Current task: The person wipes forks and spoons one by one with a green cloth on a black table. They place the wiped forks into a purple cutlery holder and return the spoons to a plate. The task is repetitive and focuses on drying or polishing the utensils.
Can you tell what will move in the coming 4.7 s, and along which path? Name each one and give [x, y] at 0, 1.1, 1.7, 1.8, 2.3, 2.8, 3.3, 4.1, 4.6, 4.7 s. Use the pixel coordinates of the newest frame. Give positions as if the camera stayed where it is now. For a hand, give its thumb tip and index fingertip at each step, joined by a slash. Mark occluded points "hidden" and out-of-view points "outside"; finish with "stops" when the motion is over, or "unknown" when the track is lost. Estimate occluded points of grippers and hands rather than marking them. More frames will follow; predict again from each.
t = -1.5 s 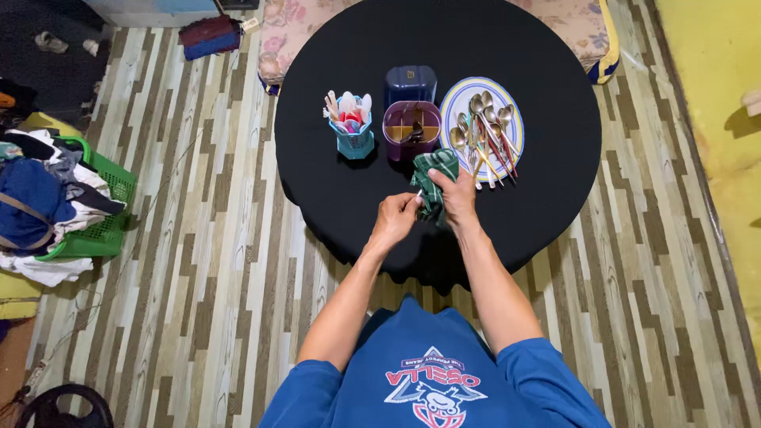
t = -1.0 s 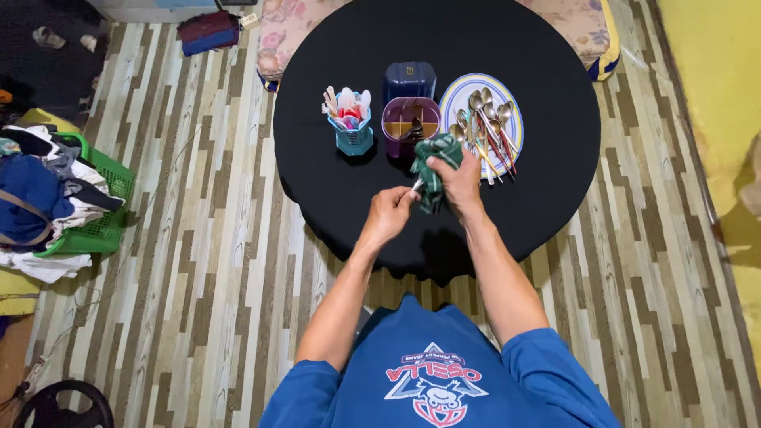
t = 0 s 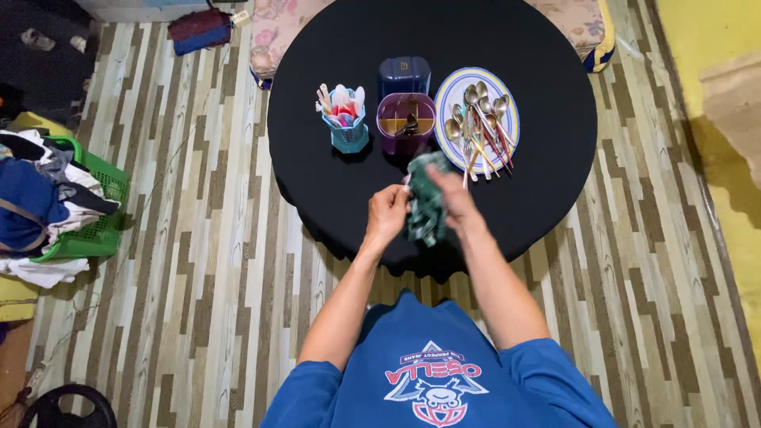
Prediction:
green checked cloth: [427, 197] [424, 196] [437, 184] [423, 201] [427, 217] [425, 232] [434, 179] [431, 196] stops
metal fork: hidden [429, 162] [420, 190] [429, 163] [419, 170] [409, 162] [413, 176] [418, 197] stops
left hand: [404, 191]/[412, 194] [407, 200]/[415, 205] [413, 199]/[420, 205] [407, 200]/[415, 206] [418, 178]/[419, 175] [410, 163]/[411, 163] [416, 185]/[418, 188] [410, 201]/[413, 203] [407, 195]/[409, 196] [410, 202]/[412, 205]
right hand: [418, 163]/[416, 179] [404, 177]/[414, 176] [428, 152]/[432, 151] [408, 176]/[415, 175] [409, 202]/[415, 202] [411, 224]/[419, 220] [429, 154]/[435, 155] [426, 166]/[433, 168] stops

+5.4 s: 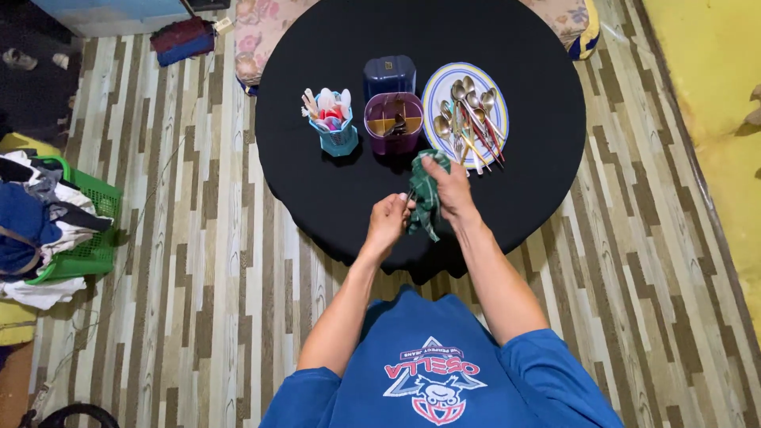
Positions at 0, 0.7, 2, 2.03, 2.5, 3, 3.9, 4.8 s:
green checked cloth: [424, 190] [433, 185] [436, 196] [439, 193] [427, 199] [426, 197] [417, 197] [413, 212]
metal fork: [410, 196] hidden [428, 203] [427, 202] [430, 174] [428, 173] [424, 170] [402, 169]
left hand: [404, 195]/[415, 205] [412, 196]/[420, 206] [417, 215]/[420, 216] [417, 216]/[419, 216] [410, 214]/[415, 216] [407, 217]/[412, 222] [400, 212]/[405, 215] [401, 171]/[408, 171]
right hand: [423, 158]/[425, 161] [442, 145]/[440, 153] [439, 167]/[442, 174] [440, 166]/[443, 172] [424, 171]/[426, 174] [428, 170]/[431, 170] [414, 170]/[418, 170] [407, 205]/[409, 202]

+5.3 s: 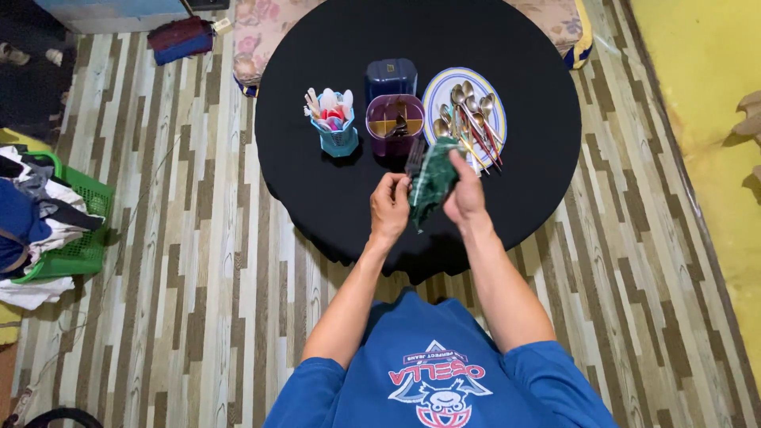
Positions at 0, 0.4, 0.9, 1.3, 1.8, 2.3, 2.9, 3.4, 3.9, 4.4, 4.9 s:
green checked cloth: [434, 178] [420, 178] [418, 200] [444, 185] [416, 209] [413, 195] [440, 181] [417, 204] stops
metal fork: [410, 175] [407, 182] [403, 191] [401, 198] [398, 192] [396, 188] [383, 193] [402, 187] [413, 184] [417, 176] [420, 176]
left hand: [403, 179]/[408, 180] [399, 195]/[402, 198] [399, 204]/[404, 205] [395, 207]/[396, 205] [401, 214]/[401, 212] [393, 195]/[393, 193] [379, 202]/[379, 200] [403, 199]/[403, 196] [401, 206]/[406, 200] [401, 215]/[403, 211] [403, 215]/[396, 211]
right hand: [448, 150]/[440, 149] [421, 148]/[426, 144] [409, 169]/[414, 170] [463, 142]/[455, 154] [402, 184]/[412, 183] [418, 156]/[414, 164] [447, 144]/[450, 155] [419, 166]/[417, 179] [415, 167]/[417, 171] stops

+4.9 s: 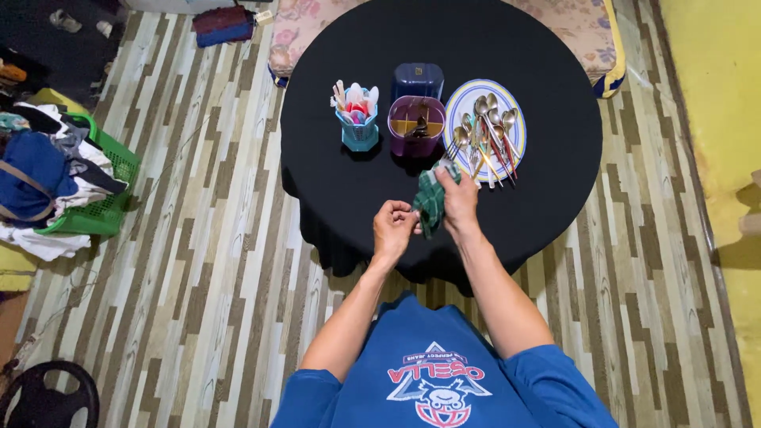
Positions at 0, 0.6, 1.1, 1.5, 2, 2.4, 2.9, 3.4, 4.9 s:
green checked cloth: [430, 199] [422, 210] [419, 221] [450, 181] [431, 188] [434, 195] [437, 179] [488, 185] [436, 188]
metal fork: [436, 177] [431, 175] [409, 173] [416, 171] [415, 189] [411, 188] [419, 193] [428, 201] [418, 197]
left hand: [416, 214]/[409, 209] [405, 208]/[412, 201] [412, 171]/[417, 174] [414, 179]/[421, 181] [411, 189]/[417, 193] [402, 196]/[407, 200] [407, 201]/[404, 209] [416, 207]/[417, 213] [413, 202]/[419, 205]
right hand: [435, 165]/[439, 171] [419, 185]/[426, 189] [410, 204]/[416, 204] [482, 149]/[465, 155] [426, 168]/[433, 167] [423, 178]/[431, 174] [431, 173]/[439, 166] [416, 181]/[439, 190] [430, 169]/[437, 170]

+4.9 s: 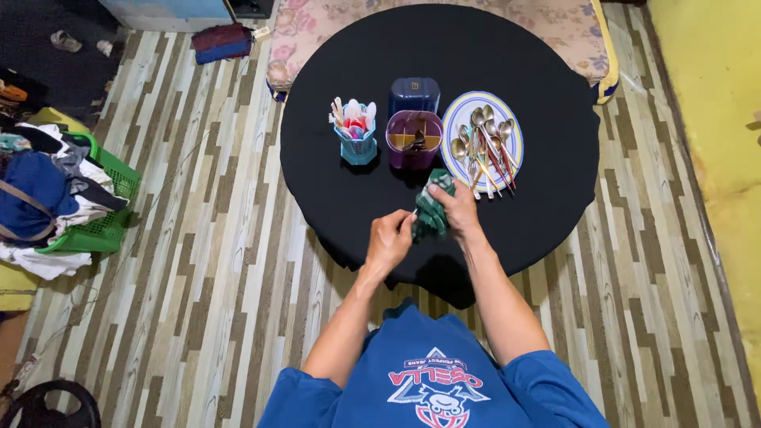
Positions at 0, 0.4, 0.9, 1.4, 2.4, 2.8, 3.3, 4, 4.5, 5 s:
green checked cloth: [433, 203] [435, 205] [430, 207] [424, 202] [412, 227] [413, 229] [433, 201] [432, 193] [417, 210] [417, 216]
metal fork: [415, 213] [425, 203] [438, 191] [430, 187] [408, 191] [406, 187] [408, 186] [394, 192] [419, 185] [424, 186]
left hand: [410, 218]/[416, 220] [419, 218]/[422, 213] [414, 227]/[420, 228] [410, 224]/[418, 223] [404, 198]/[405, 192] [406, 187]/[408, 188] [407, 191]/[409, 193] [394, 202]/[396, 197] [397, 213]/[400, 206] [404, 218]/[409, 214]
right hand: [427, 185]/[434, 185] [438, 177]/[441, 183] [434, 180]/[438, 185] [420, 180]/[425, 181] [401, 212]/[407, 211] [404, 215]/[409, 215] [451, 169]/[440, 179] [449, 157]/[444, 162] [412, 188]/[418, 193] [413, 195]/[422, 202]

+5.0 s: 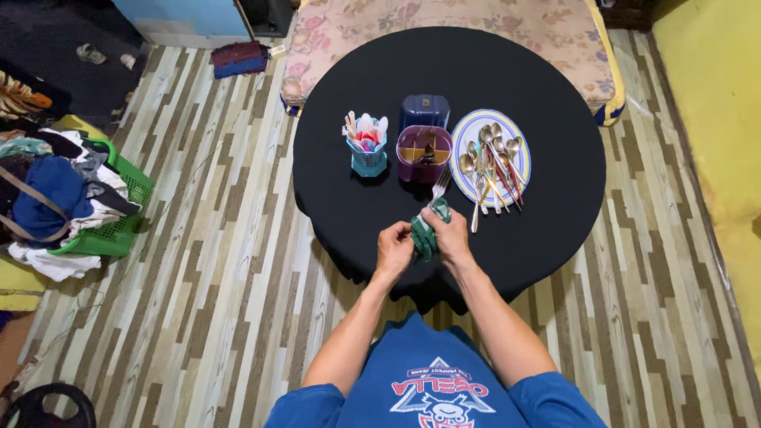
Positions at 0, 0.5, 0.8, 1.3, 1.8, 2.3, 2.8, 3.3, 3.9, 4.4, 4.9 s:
green checked cloth: [426, 229] [425, 228] [427, 215] [415, 233] [415, 233] [415, 243] [429, 225] [443, 214] [429, 222] [414, 226] [420, 253]
metal fork: [433, 201] [432, 196] [433, 190] [417, 194] [418, 196] [406, 202] [396, 207] [387, 212] [429, 219] [434, 206] [417, 213]
left hand: [412, 231]/[417, 228] [413, 230]/[418, 227] [411, 234]/[416, 223] [401, 240]/[397, 222] [404, 235]/[405, 221] [410, 196]/[415, 197] [411, 228]/[416, 236] [385, 217]/[390, 225] [404, 232]/[408, 236] [405, 241]/[411, 244] [420, 218]/[423, 214]
right hand: [422, 209]/[430, 216] [418, 207]/[428, 212] [420, 189]/[430, 196] [406, 213]/[416, 217] [408, 214]/[416, 216] [406, 233]/[414, 232] [425, 203]/[432, 212] [453, 184]/[458, 194] [447, 191]/[445, 202] [410, 198]/[415, 208] [414, 233]/[419, 238]

